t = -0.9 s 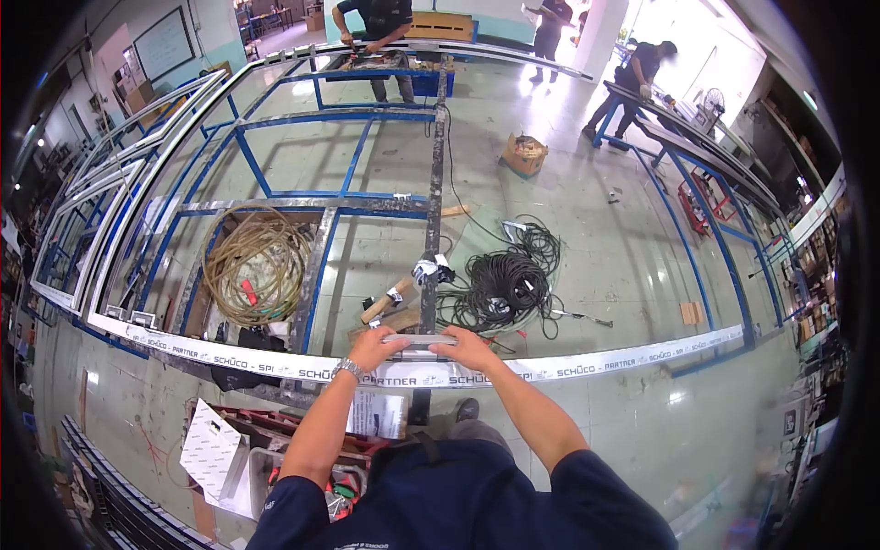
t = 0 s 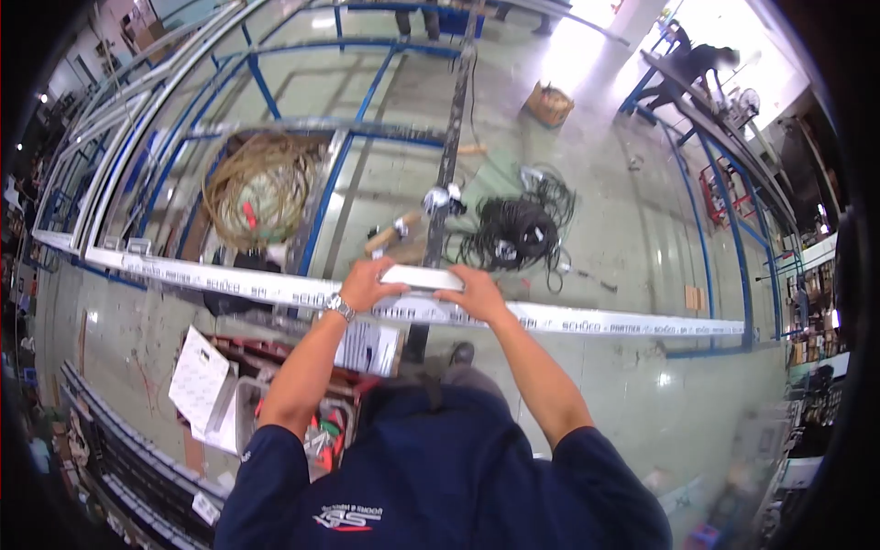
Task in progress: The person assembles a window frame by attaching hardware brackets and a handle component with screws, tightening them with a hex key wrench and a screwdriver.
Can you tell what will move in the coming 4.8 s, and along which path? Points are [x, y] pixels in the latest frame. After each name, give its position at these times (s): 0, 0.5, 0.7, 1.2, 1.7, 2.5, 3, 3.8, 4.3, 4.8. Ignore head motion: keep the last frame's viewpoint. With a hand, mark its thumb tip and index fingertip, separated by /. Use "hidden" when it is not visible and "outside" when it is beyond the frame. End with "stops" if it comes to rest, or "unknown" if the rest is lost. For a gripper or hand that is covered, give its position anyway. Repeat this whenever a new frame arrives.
left hand: [404, 289]/[393, 269] [404, 257]/[392, 272] [406, 295]/[392, 270] [409, 278]/[392, 264] [404, 299]/[392, 270] [407, 301]/[390, 271] [385, 279]/[363, 274] [382, 286]/[369, 281] [434, 343]/[413, 341] unknown
right hand: [435, 297]/[449, 272] [437, 285]/[448, 271] [437, 299]/[449, 274] [437, 283]/[448, 268] [438, 303]/[450, 273] [446, 309]/[448, 278] [469, 307]/[450, 274] [516, 319]/[498, 295] [583, 373]/[584, 365] unknown

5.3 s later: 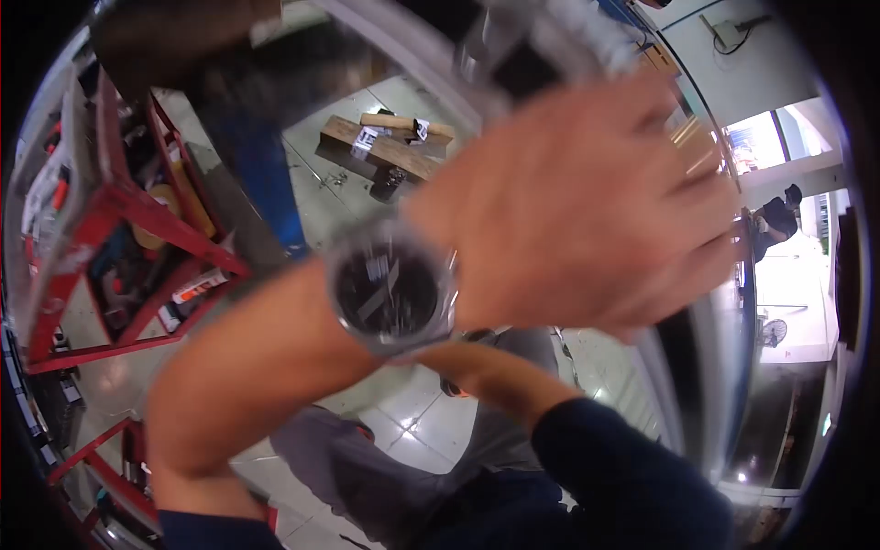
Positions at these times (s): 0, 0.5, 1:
left hand: [633, 299]/[682, 239] [459, 382]/[461, 368] [458, 323]/[455, 306]
right hand: [382, 351]/[382, 345] [464, 292]/[461, 280] [476, 273]/[470, 263]

